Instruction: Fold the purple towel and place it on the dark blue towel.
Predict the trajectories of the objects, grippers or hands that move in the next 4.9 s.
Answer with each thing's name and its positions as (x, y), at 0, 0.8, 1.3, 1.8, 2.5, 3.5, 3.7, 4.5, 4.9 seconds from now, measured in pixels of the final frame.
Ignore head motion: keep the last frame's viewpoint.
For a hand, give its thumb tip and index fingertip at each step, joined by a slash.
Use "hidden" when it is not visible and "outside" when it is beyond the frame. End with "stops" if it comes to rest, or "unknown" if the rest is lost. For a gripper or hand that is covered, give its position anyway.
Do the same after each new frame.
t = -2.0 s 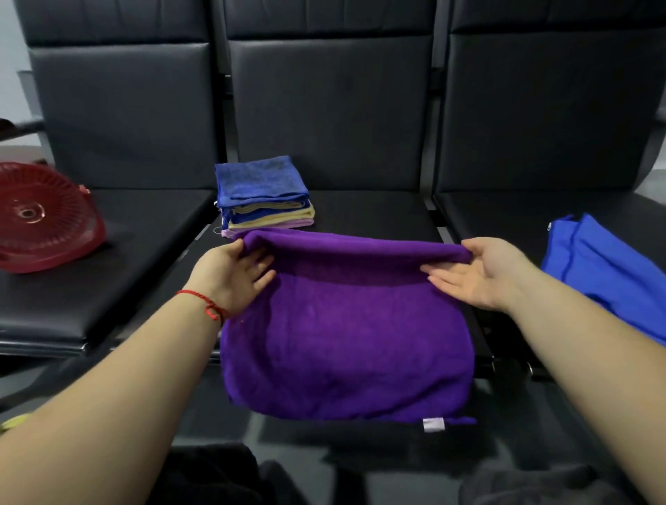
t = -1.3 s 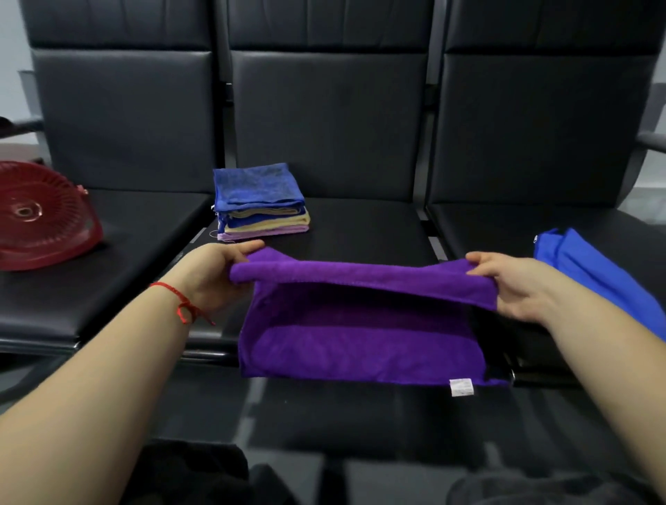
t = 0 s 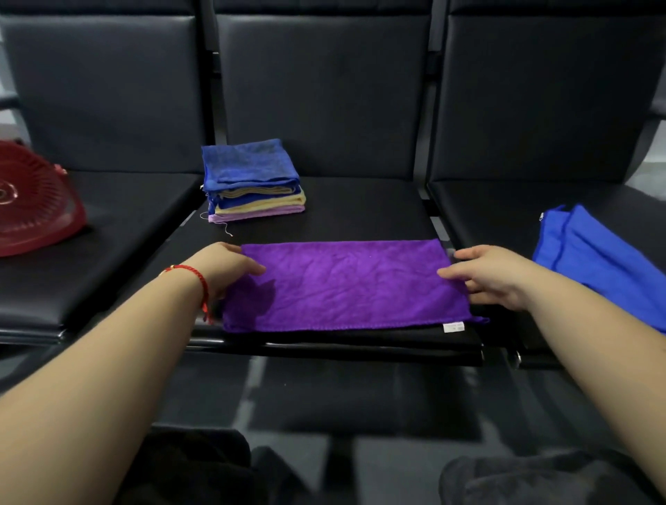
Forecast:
purple towel: (349, 285) (346, 284) (347, 284) (340, 284) (340, 279) (348, 287) (349, 285) (305, 302) (305, 287)
left hand: (267, 269)/(261, 258) (240, 298)/(239, 289) (236, 319)/(230, 309) (289, 273)/(291, 254) (323, 264)/(304, 224) (265, 291)/(248, 293) (254, 280)/(245, 288) (248, 253)/(253, 275) (256, 282)/(245, 239)
right hand: (436, 278)/(445, 257) (459, 288)/(464, 287) (465, 304)/(471, 305) (378, 268)/(371, 262) (347, 254)/(355, 225) (433, 282)/(438, 284) (436, 249)/(437, 252) (246, 269)/(241, 275) (325, 294)/(347, 296)

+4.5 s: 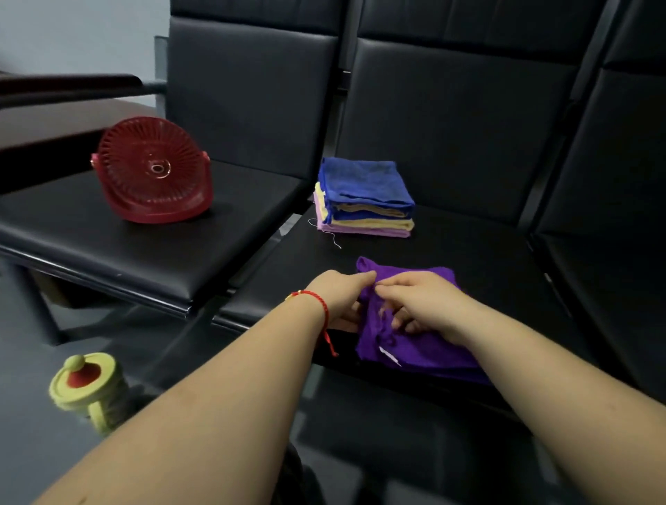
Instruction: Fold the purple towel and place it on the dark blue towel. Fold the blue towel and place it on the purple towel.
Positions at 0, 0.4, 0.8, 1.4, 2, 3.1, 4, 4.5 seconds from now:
purple towel: (416, 335) (411, 317) (414, 312) (395, 208) (356, 195) (356, 180) stops
blue towel: outside outside outside hidden hidden outside (523, 315) (485, 320)
left hand: (376, 273)/(371, 295) (378, 303)/(368, 257) (376, 305)/(385, 268) (367, 206)/(371, 156) (337, 187)/(332, 168) outside (515, 282)/(506, 293) (468, 330)/(452, 319)
right hand: (375, 290)/(370, 294) (445, 333)/(469, 341) (478, 319)/(444, 292) (443, 210)/(441, 173) (397, 192)/(403, 170) outside (632, 352)/(611, 333) (527, 328)/(519, 303)

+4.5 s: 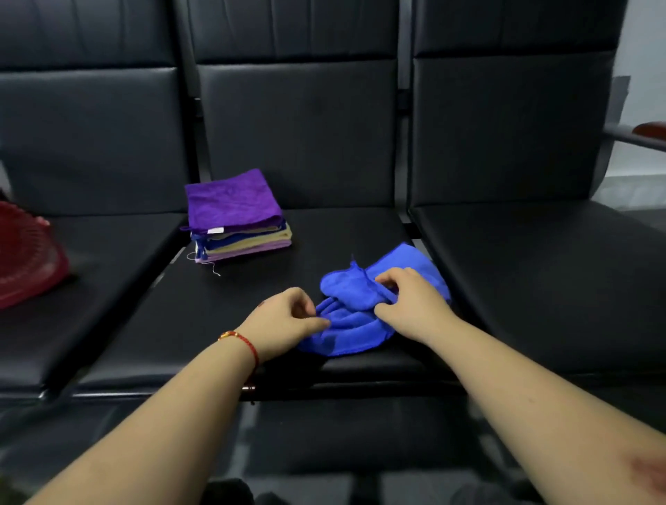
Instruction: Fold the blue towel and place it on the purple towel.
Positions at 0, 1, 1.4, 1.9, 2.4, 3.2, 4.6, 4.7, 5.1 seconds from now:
blue towel: (362, 304) (335, 320) outside (343, 391) (321, 367) (328, 346) (320, 332) (320, 335) (322, 343)
left hand: (329, 323)/(314, 317) (209, 254)/(222, 260) (194, 283)/(213, 299) (196, 314)/(201, 316) (210, 280)/(218, 276) (190, 309)/(204, 283) (211, 359)/(198, 356) (206, 362)/(190, 362) (194, 366)/(179, 369)
right hand: (381, 303)/(374, 282) (419, 270)/(446, 282) (483, 313)/(469, 306) (478, 319)/(493, 334) (433, 277)/(415, 287) (443, 285)/(442, 270) (435, 322)/(438, 318) (440, 313)/(441, 308) (448, 314)/(448, 313)

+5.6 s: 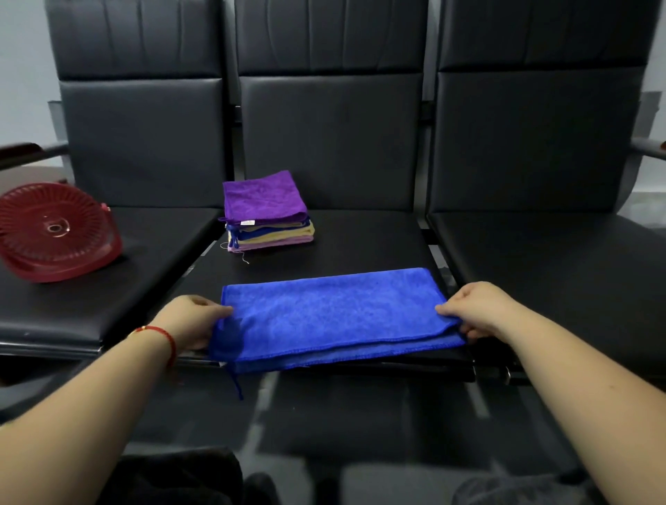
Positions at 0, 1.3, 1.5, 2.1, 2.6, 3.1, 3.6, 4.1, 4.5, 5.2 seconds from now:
blue towel: (335, 317) (344, 284) (343, 285) (343, 287) (342, 287) (344, 289) (346, 291) (353, 306) (323, 306) (303, 311)
left hand: (231, 316)/(223, 320) (252, 303)/(250, 311) (242, 301)/(243, 307) (242, 310)/(243, 308) (284, 280)/(269, 252) (322, 279)/(298, 260) (276, 291)/(243, 276) (259, 309)/(253, 315) (265, 309)/(266, 316) (265, 295)/(258, 311)
right hand: (441, 312)/(449, 318) (442, 287)/(442, 294) (448, 285)/(445, 289) (453, 299)/(452, 295) (406, 275)/(407, 255) (359, 284)/(381, 260) (426, 283)/(446, 284) (452, 295)/(441, 295) (338, 250)/(340, 247) (323, 290)/(334, 283)

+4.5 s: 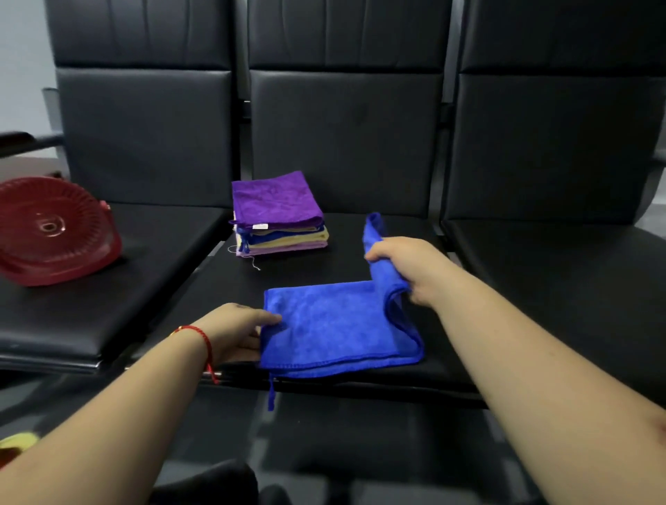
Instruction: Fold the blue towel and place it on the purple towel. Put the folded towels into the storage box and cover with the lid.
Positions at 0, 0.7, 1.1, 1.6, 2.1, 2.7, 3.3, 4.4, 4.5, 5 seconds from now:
purple towel: (276, 201) (276, 201) (276, 201) (276, 201) (276, 201) (276, 201) (281, 213) (448, 335) (446, 324) (415, 233)
blue towel: (346, 323) (309, 326) (322, 326) (358, 320) (331, 224) (268, 169) (272, 181) (450, 264) (449, 254) (416, 189)
stack of folded towels: (282, 241) (282, 241) (282, 241) (282, 241) (282, 241) (282, 241) (284, 237) (435, 372) (435, 359) (411, 258)
left hand: (280, 324)/(280, 331) (281, 308)/(272, 325) (274, 312)/(267, 270) (300, 314)/(307, 283) (288, 239)/(290, 210) (242, 191)/(238, 173) (254, 198)/(259, 214) (392, 271)/(382, 306) (392, 263)/(386, 300) (382, 210)/(377, 238)
right hand: (364, 262)/(367, 260) (343, 304)/(353, 296) (367, 323)/(377, 322) (409, 313)/(374, 294) (386, 244)/(361, 218) (321, 188)/(304, 170) (295, 194)/(299, 212) (446, 278)/(437, 309) (445, 273)/(433, 296) (422, 221)/(415, 236)

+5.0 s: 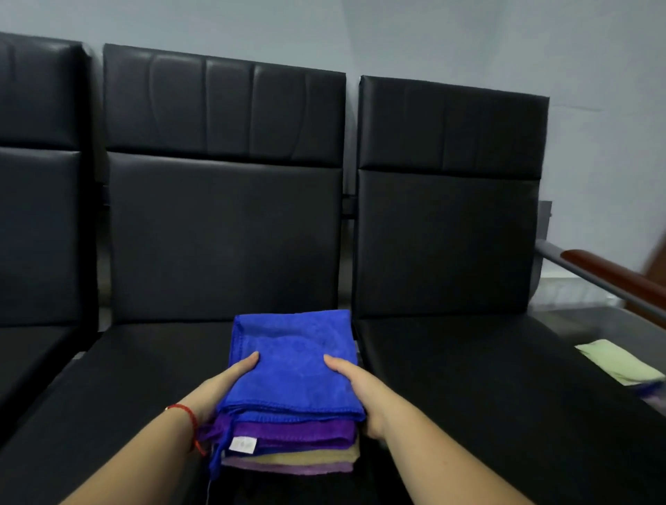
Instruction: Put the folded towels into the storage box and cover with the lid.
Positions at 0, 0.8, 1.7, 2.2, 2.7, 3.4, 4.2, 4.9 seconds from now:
purple towel: (291, 432) outside outside outside (615, 317) (616, 311) hidden hidden
blue towel: (292, 364) outside outside outside (584, 316) (594, 301) hidden hidden
stack of folded towels: (291, 458) outside hidden hidden (620, 321) (612, 312) hidden hidden
white storage box lid: (574, 292) (574, 292) (574, 292) (574, 292) (574, 292) (575, 277) (638, 307) (613, 348)
left hand: (266, 355)/(268, 376) outside outside outside (556, 328)/(541, 346) (547, 273)/(555, 268) (653, 319)/(657, 339) (573, 359)/(569, 379)
right hand: (318, 363)/(314, 375) outside outside outside (582, 331)/(578, 337) (587, 275)/(584, 277) outside outside

